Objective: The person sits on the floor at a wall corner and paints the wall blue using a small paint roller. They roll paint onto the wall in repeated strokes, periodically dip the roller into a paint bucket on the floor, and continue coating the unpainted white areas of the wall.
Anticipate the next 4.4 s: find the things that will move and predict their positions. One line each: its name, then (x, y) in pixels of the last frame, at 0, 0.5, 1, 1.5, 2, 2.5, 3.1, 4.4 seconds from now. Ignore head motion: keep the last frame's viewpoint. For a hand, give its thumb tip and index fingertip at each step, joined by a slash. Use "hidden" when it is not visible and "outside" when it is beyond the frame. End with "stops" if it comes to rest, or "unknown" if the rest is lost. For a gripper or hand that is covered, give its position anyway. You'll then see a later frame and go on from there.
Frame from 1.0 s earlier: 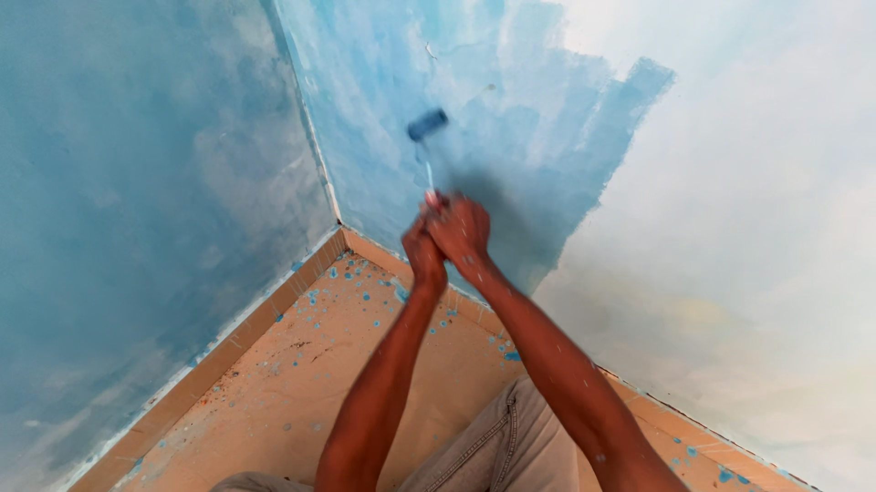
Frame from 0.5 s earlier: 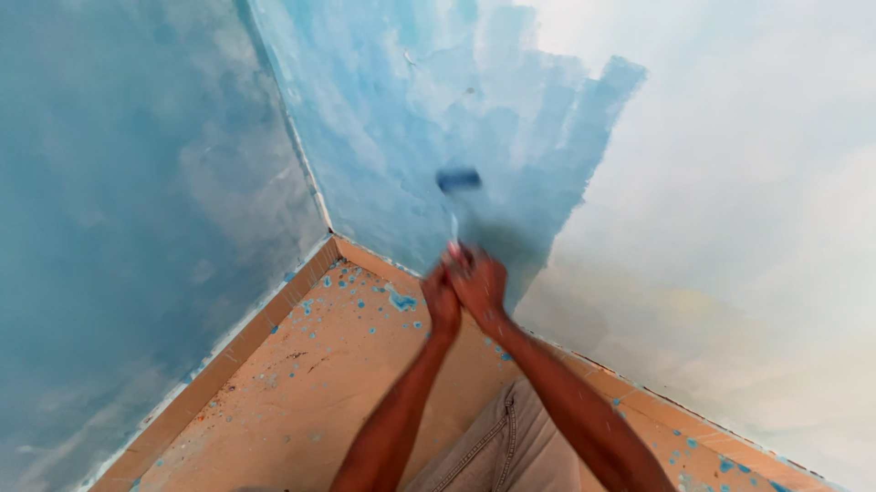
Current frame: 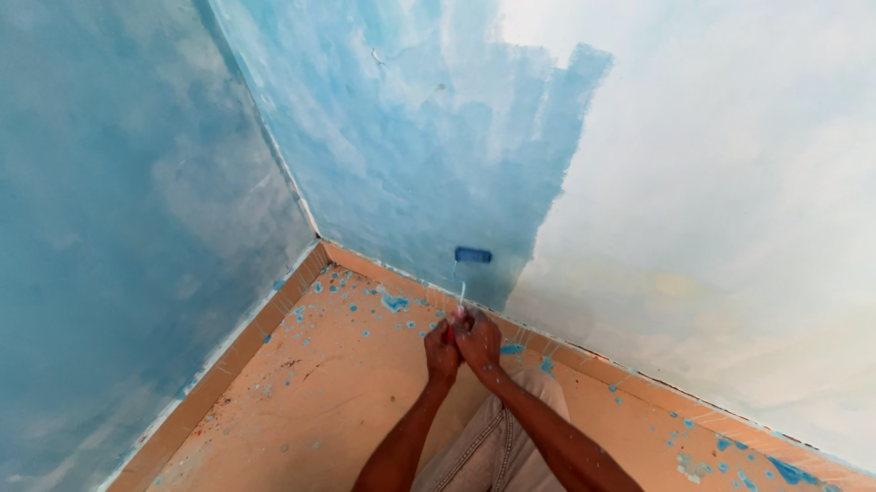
small blue paint roller with red handle: (472, 256) (460, 117) (496, 138) (498, 246) (502, 178) (539, 80) (479, 93) (508, 263)
left hand: (452, 306)/(465, 313) (451, 225)/(456, 214) (471, 241)/(470, 225) (474, 305)/(477, 293) (478, 261)/(479, 247) (496, 212)/(495, 198) (475, 210)/(485, 204) (489, 338)/(496, 332)
right hand: (448, 304)/(458, 299) (442, 217)/(454, 223) (460, 233)/(468, 228) (465, 299)/(474, 300) (466, 256)/(476, 259) (486, 202)/(492, 200) (463, 203)/(478, 207) (484, 328)/(490, 331)

